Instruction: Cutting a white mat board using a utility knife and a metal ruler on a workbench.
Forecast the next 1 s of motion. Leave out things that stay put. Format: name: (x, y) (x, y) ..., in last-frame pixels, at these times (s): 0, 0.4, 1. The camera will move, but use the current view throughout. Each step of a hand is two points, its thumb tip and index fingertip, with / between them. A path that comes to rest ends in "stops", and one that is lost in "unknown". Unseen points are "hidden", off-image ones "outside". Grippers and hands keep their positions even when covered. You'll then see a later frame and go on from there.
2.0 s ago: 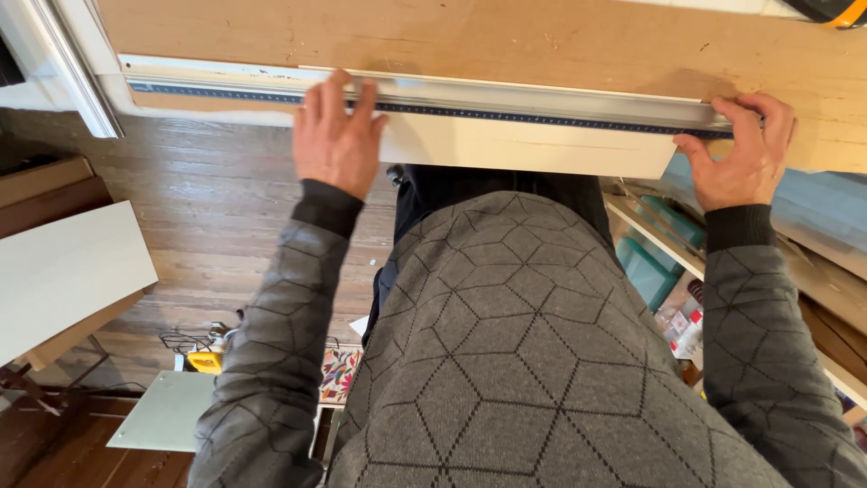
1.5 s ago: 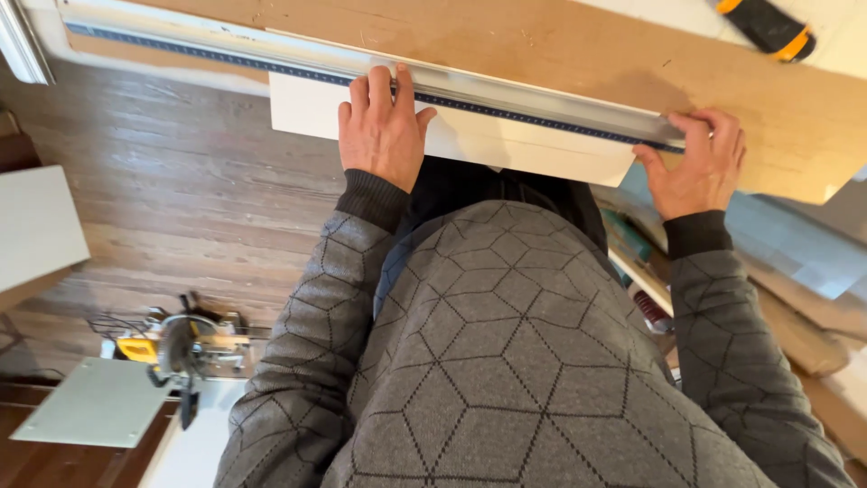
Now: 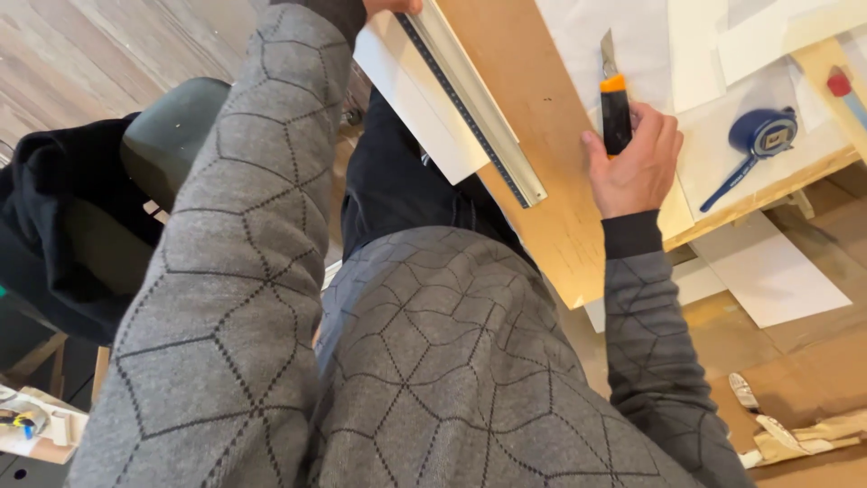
black and yellow utility knife: (615, 106) (647, 36) outside
right hand: (590, 142)/(629, 113) (637, 61)/(640, 64) outside

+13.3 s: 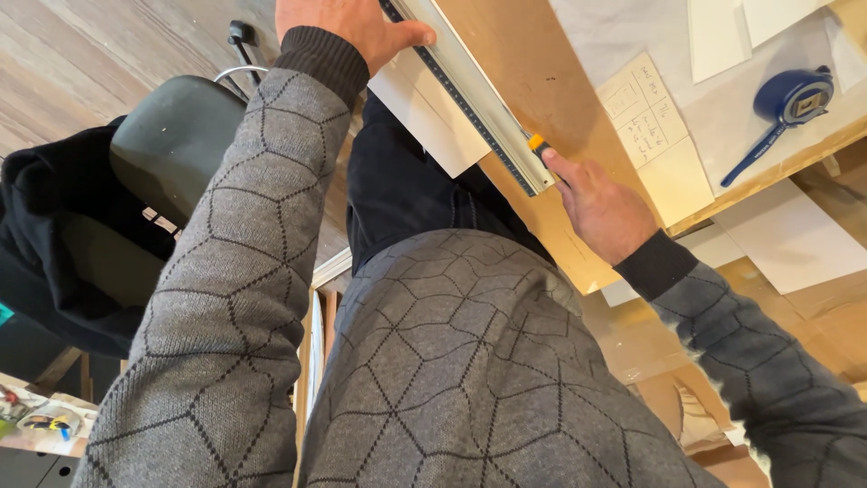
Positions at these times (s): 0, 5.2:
long metal ruler with dark scale: (469, 87) (439, 63)
black and yellow utility knife: (542, 149) outside
left hand: (429, 32)/(372, 2) (436, 55)/outside
right hand: (557, 193)/(552, 155) (470, 5)/outside

